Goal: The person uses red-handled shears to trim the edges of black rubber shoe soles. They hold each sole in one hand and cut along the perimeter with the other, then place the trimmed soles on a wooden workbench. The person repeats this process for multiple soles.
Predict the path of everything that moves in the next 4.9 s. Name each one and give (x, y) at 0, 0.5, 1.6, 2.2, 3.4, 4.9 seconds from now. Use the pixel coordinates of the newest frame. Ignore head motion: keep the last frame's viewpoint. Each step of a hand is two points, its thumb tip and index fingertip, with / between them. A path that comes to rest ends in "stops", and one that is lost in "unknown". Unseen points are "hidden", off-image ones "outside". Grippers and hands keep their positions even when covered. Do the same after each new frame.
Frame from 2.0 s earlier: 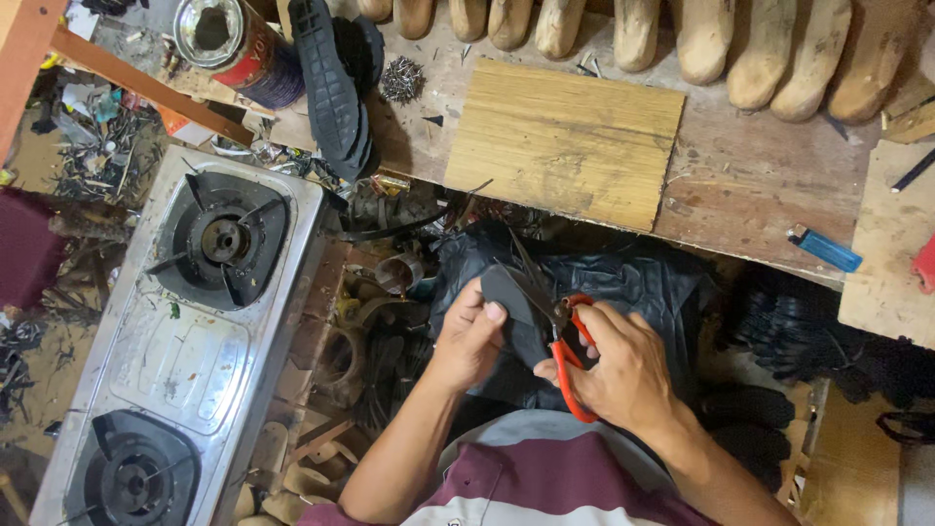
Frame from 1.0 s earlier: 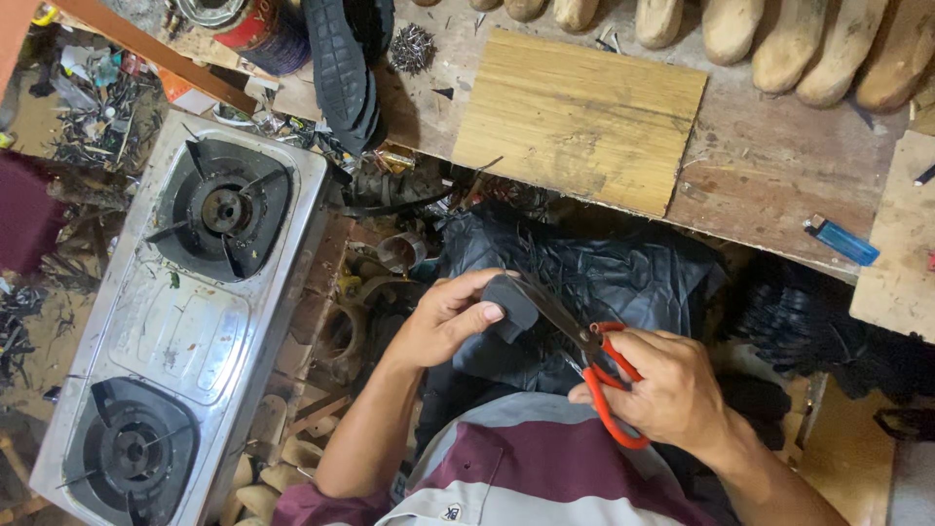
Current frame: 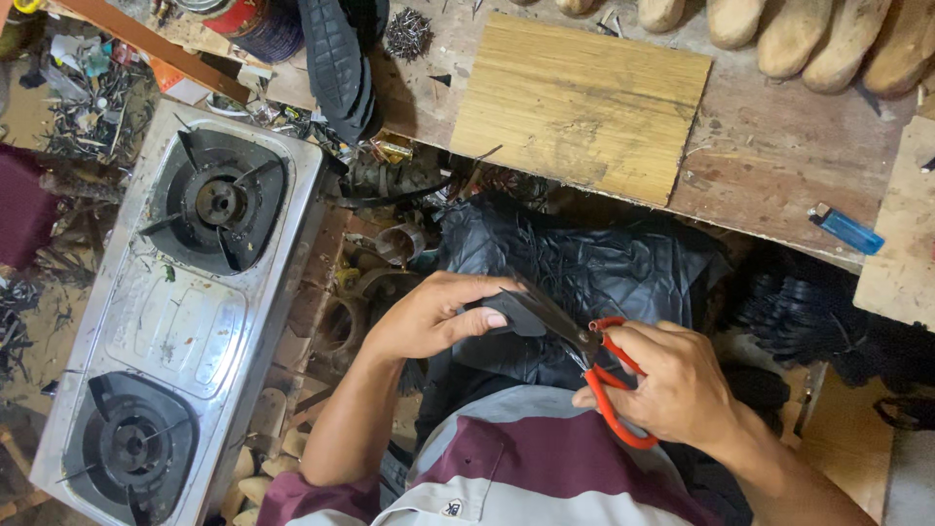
red-handled shears: (587, 348) (612, 359) (602, 311) (612, 309) (622, 324) (615, 313)
black rubber shoe sole: (511, 313) (496, 327) (488, 334) (506, 311) (555, 119) (586, 110)
black rubber shoe sole: (330, 45) (330, 45) (330, 45) (330, 45) (330, 45) (311, 36)
left hand: (504, 321)/(520, 293) (494, 328)/(513, 288) (479, 266)/(529, 303) (478, 266)/(519, 256) (549, 193)/(515, 154) (293, 53)/(280, 61)
right hand: (575, 402)/(602, 349) (622, 409)/(640, 366) (595, 354)/(620, 312) (602, 350)/(633, 313) (603, 353)/(622, 344) (596, 342)/(617, 338)

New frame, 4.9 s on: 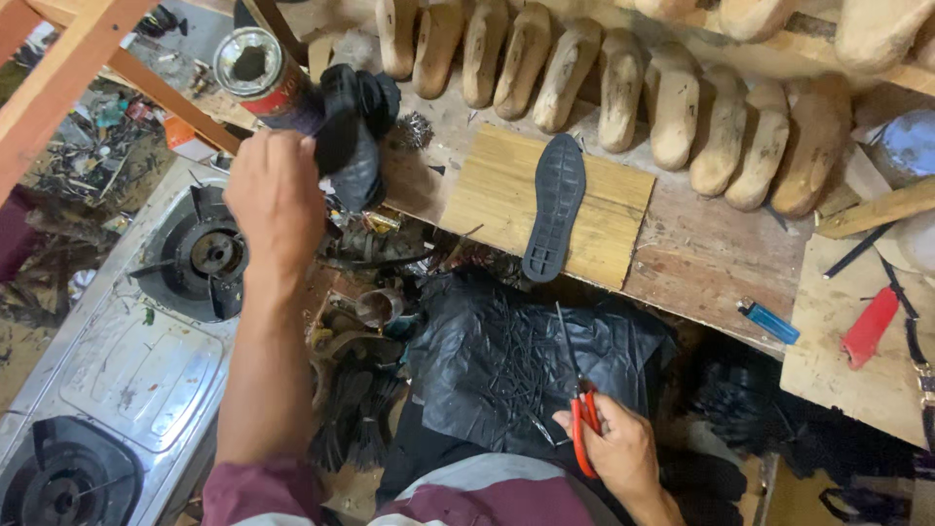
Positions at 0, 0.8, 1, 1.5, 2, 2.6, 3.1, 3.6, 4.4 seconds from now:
red-handled shears: (579, 387) (618, 347) (597, 353) (551, 421) (541, 426) (544, 431) (547, 423) (553, 423) (563, 418)
black rubber shoe sole: (336, 129) (545, 386) (477, 314) (435, 301) (448, 317) (456, 326) (475, 327) (483, 328) (506, 334)
left hand: (315, 138)/(303, 143) (539, 422)/(551, 402) (487, 351)/(490, 331) (452, 335)/(447, 295) (463, 359)/(461, 319) (448, 352)/(459, 322) (480, 355)/(483, 331) (480, 340)/(486, 315) (507, 344)/(509, 311)
right hand: (561, 415)/(580, 412) (572, 387)/(586, 360) (561, 395)/(573, 365) (548, 462)/(560, 441) (536, 451)/(544, 446) (543, 461)/(550, 454) (543, 464)/(551, 441) (556, 453)/(546, 438) (569, 447)/(560, 458)

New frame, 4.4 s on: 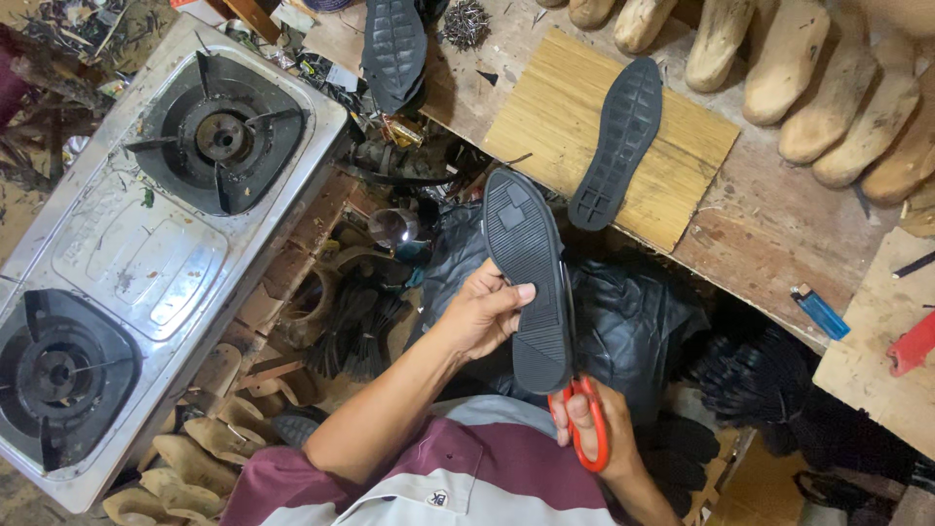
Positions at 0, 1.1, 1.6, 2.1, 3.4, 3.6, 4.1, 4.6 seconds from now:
red-handled shears: (571, 373) (560, 350) (541, 353) (545, 357) (558, 350) (564, 360) (582, 374) (562, 345)
black rubber shoe sole: (532, 281) (519, 302) (503, 309) (502, 299) (502, 321) (499, 319) (487, 311) (502, 322)
left hand: (530, 291)/(538, 257) (515, 309)/(525, 280) (500, 324)/(511, 294) (488, 313)/(507, 287) (491, 323)/(506, 298) (486, 321)/(500, 298) (468, 309)/(483, 285) (489, 313)/(497, 292)
right hand: (574, 402)/(559, 408) (542, 381)/(558, 370) (517, 377)/(543, 371) (520, 388)/(552, 369) (526, 387)/(573, 355) (534, 398)/(576, 365) (560, 418)/(590, 386) (530, 391)/(576, 345)

